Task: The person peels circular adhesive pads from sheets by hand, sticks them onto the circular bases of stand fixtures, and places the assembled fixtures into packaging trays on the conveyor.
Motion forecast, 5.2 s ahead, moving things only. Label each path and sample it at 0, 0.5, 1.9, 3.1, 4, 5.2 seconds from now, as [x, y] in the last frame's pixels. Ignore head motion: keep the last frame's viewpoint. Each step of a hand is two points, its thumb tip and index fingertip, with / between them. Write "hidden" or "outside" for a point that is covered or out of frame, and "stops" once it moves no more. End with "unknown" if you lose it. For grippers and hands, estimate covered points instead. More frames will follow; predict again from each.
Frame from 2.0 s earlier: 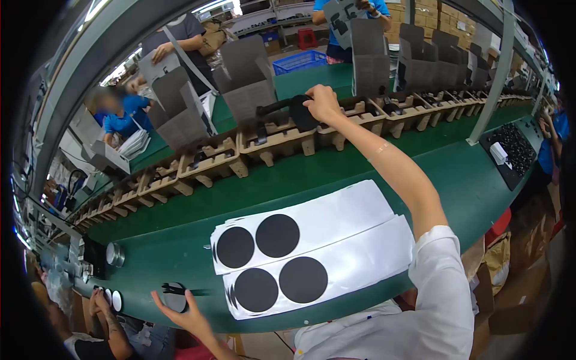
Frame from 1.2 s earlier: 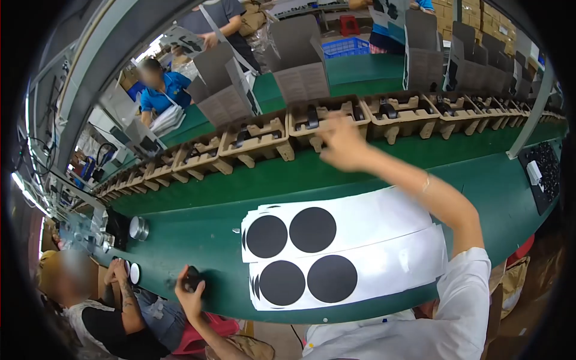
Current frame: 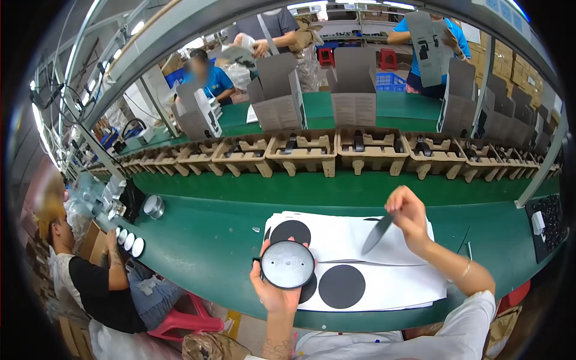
black stand with round base: [287, 265] [318, 287] hidden [289, 229] hidden hidden
round black adhesive pad: [377, 234] [336, 302] [312, 299] [309, 231] hidden hidden
thin black cable tie: [464, 239] [464, 239] [464, 239] [464, 239] hidden [430, 256]
left hand: [254, 261]/[270, 239] [278, 289]/[311, 261] unknown
right hand: [393, 219]/[398, 209] [355, 296]/[364, 294] [319, 296]/[326, 292] [316, 244]/[318, 224] [305, 171]/[327, 148] [401, 262]/[415, 272]

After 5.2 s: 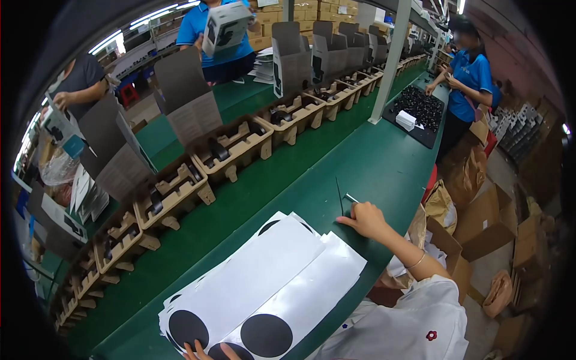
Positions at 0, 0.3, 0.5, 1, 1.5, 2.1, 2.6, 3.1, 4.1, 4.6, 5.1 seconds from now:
thin black cable tie: [340, 197] [336, 196] [351, 194] [390, 189] [372, 209] [337, 235] [310, 227] [308, 231] [302, 239] [297, 244] hidden
long silver bolt: [352, 199] [352, 199] [352, 199] [352, 199] [352, 199] [334, 241] [312, 242] [274, 289] stops
left hand: [222, 340]/[197, 340] [217, 344]/[192, 343] [214, 344]/[192, 344] [209, 347]/[187, 346] [204, 351]/[183, 350] [198, 355]/[178, 354] [193, 358]/[174, 356] outside/[170, 358] outside outside unknown
right hand: [341, 220]/[357, 217] [350, 212]/[352, 211] [382, 180]/[382, 183] [390, 212]/[391, 220] [385, 223]/[384, 229] [356, 251]/[363, 256] [331, 239]/[339, 237] [331, 233]/[337, 237] [312, 253]/[319, 261] [313, 254]/[319, 262] [314, 254]/[325, 255]

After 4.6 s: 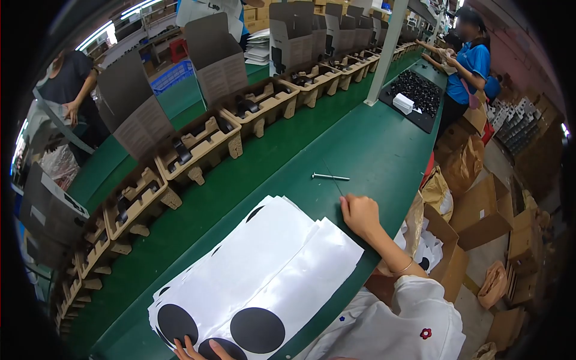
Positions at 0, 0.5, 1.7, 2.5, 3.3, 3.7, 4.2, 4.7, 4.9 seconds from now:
round black adhesive pad: [257, 330] [257, 330] [257, 330] [254, 348] [270, 242] [238, 358] [233, 358] outside outside
thin black cable tie: [336, 183] hidden [315, 219] stops
left hand: [211, 338]/[186, 337] outside unknown
right hand: [347, 195]/[352, 204] [344, 201]/[352, 204] [341, 216]/[349, 227] [238, 359]/outside [270, 312]/[281, 305] outside outside outside outside

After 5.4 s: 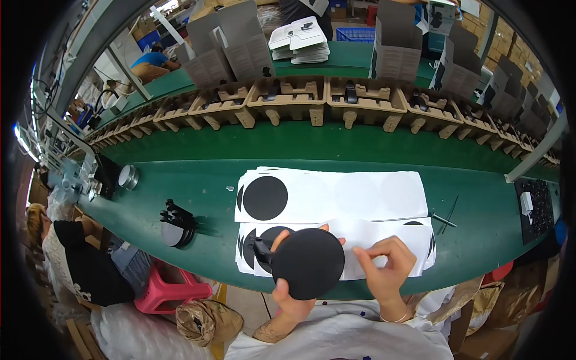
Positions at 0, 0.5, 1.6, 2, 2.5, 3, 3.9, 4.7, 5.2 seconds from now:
black stand with round base: [176, 229] [176, 229] [176, 229] [176, 229] [176, 229] [176, 229] [146, 243] [230, 245] [277, 240]
round black adhesive pad: [265, 198] [265, 198] [265, 198] [265, 198] [250, 202] [334, 182] [262, 246] [278, 217] [266, 250]
white backing sheet: [333, 196] [333, 196] [333, 196] [333, 196] [333, 196] [285, 206] [220, 209] stops
left hand: [282, 280]/[287, 227] [296, 298]/[278, 225] [217, 255]/[197, 236] [238, 218]/[206, 183] [239, 217]/[212, 183] [226, 225]/[210, 196] [120, 240]/[116, 224] [141, 232]/[161, 211] [139, 232]/[171, 202]
right hand: [356, 255]/[366, 250] [336, 280]/[323, 275] [385, 102]/[395, 101] [257, 177]/[242, 164] [233, 184]/[222, 178] [309, 181]/[306, 170] [223, 230]/[234, 229] [230, 219]/[238, 215] [204, 242]/[211, 237]

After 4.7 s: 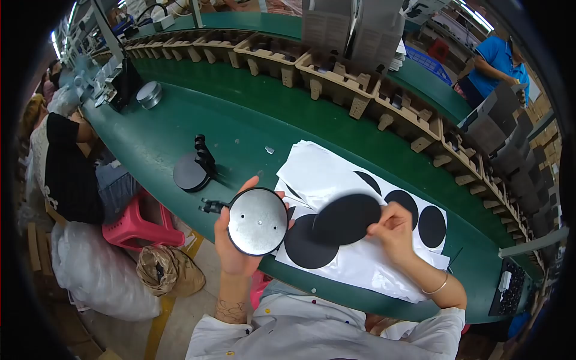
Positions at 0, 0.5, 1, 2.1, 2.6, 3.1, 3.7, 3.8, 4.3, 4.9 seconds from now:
black stand with round base: [256, 220] [315, 236] [315, 237] [280, 225] [288, 229] [435, 109] hidden hidden hidden hidden
black stand with round base: [193, 170] [193, 170] [193, 170] [193, 170] [193, 170] [193, 170] [169, 152] [170, 150] [161, 146] [136, 168]
round black adhesive pad: [347, 220] [328, 252] [321, 241] [281, 223] [299, 227] [442, 112] hidden hidden hidden hidden
white backing sheet: [356, 211] [356, 211] [356, 211] [356, 211] [356, 211] [356, 211] [356, 211] [356, 211] [335, 205] [371, 329]
left hand: [218, 205]/[252, 178] [260, 225]/[321, 189] [261, 231]/[320, 188] [248, 230]/[273, 174] [255, 271]/[310, 196] [270, 229]/[243, 182] [177, 168]/[163, 139] [178, 166]/[166, 137] [166, 154]/[154, 133] [130, 173]/[136, 143]
right hand: [366, 228]/[379, 228] [356, 257]/[366, 252] [348, 248]/[358, 246] [325, 221]/[349, 206] [334, 262]/[325, 245] [450, 117]/[454, 111] [425, 131]/[436, 135] [419, 137]/[435, 132] [378, 224]/[366, 208] [366, 321]/[372, 320]

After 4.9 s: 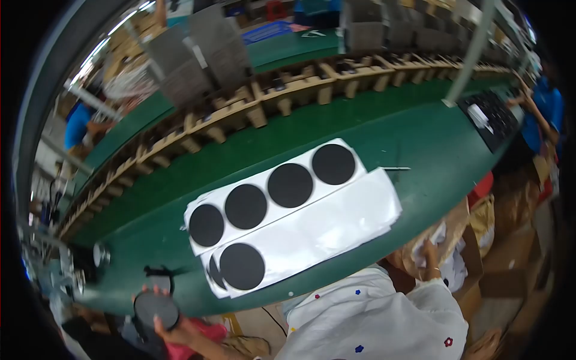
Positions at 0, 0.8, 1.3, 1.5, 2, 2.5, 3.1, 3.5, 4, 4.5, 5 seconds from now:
black stand with round base: [156, 310] [175, 263] [172, 261] [171, 261] [149, 276] [168, 297] [154, 299] [143, 302] [135, 306] [145, 296] [147, 217]
round black adhesive pad: [242, 265] [242, 265] [224, 275] [218, 274] [259, 209] [256, 274] [248, 276] [238, 283] [229, 288] [205, 282] [203, 186]
left hand: [155, 317]/[138, 293] [207, 262]/[176, 247] [202, 262]/[179, 244] [199, 263]/[177, 245] [175, 264]/[149, 253] [161, 305]/[189, 249] [156, 308]/[184, 249] [170, 311]/[175, 255] [176, 322]/[162, 270] [155, 306]/[153, 265] [178, 306]/[181, 242]
right hand: [422, 244]/[425, 239] [227, 270]/[204, 257] [216, 272]/[199, 256] [213, 273]/[202, 261] [252, 246]/[264, 242] [244, 278]/[249, 273] [234, 282]/[238, 277] [225, 287]/[230, 283] [209, 285]/[218, 281] [202, 306]/[184, 301] [200, 213]/[185, 200]

